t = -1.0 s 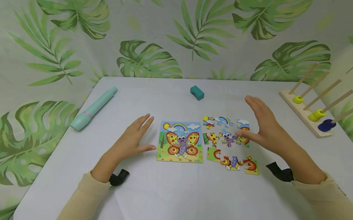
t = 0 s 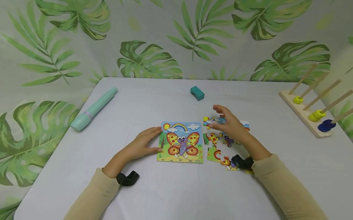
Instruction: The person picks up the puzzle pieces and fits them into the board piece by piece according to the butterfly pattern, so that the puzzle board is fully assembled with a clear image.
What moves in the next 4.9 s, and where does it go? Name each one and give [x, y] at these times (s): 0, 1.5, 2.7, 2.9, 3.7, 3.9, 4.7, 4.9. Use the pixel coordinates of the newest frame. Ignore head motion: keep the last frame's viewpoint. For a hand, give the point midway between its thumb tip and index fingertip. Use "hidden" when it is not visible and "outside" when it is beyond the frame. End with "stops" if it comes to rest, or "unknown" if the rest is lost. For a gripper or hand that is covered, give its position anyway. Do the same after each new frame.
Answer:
sun corner puzzle piece: [208, 122] [209, 119] [169, 128] stops
right hand: [213, 115] [210, 119] [175, 128] [174, 129] [173, 128] [174, 126] [218, 112] [224, 114]

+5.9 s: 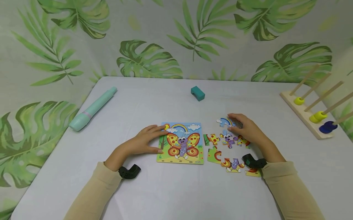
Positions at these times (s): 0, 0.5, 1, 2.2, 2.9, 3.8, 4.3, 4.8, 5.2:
rainbow puzzle piece: [225, 122] [227, 121] [224, 114] [181, 130] stops
left hand: [168, 141] [168, 141] [168, 141] [171, 139] [175, 137] [179, 138] [179, 139] unknown
right hand: [229, 121] [229, 122] [226, 116] [185, 130] [184, 130] [184, 129] [209, 117] [243, 119] [246, 123]

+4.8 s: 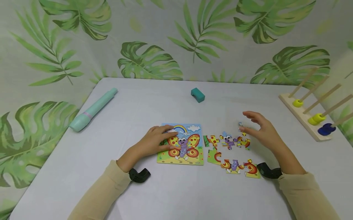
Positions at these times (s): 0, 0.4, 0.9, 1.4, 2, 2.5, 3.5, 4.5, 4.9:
cloud corner puzzle piece: [243, 126] [243, 126] [244, 127] [246, 128] [249, 122] [217, 123] [194, 131] stops
right hand: [242, 120] [245, 125] [246, 127] [245, 128] [246, 121] [217, 125] [192, 132] stops

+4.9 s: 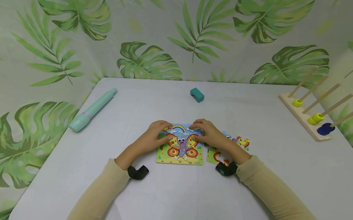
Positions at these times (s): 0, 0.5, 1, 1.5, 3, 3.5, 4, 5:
tree and wing puzzle piece: [210, 141] [210, 141] [210, 141] [210, 141] [212, 138] [196, 136] [171, 142] [169, 140]
left hand: [175, 132] [166, 143] [166, 143] unknown
right hand: [192, 133] [193, 132] [199, 125] [214, 133] [215, 138] [200, 136] [175, 143] [173, 141]

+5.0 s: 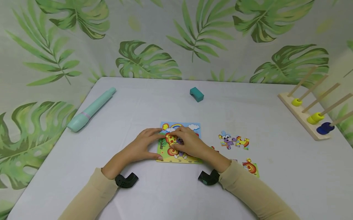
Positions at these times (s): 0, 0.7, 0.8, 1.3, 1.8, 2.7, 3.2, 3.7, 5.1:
butterfly face puzzle piece: [227, 140] [227, 140] [227, 140] [227, 140] [227, 140] [227, 140] [228, 140] [226, 138] [183, 141]
right hand: [172, 141] [173, 138] [173, 138] [187, 132] [219, 133] [225, 139] [225, 139] [225, 137] [181, 141]

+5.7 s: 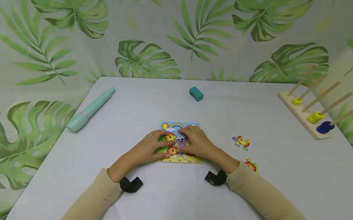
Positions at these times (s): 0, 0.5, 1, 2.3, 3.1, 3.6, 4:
right hand: [180, 140] [180, 139] [180, 139] [193, 132] [242, 139] [245, 142] [245, 142]

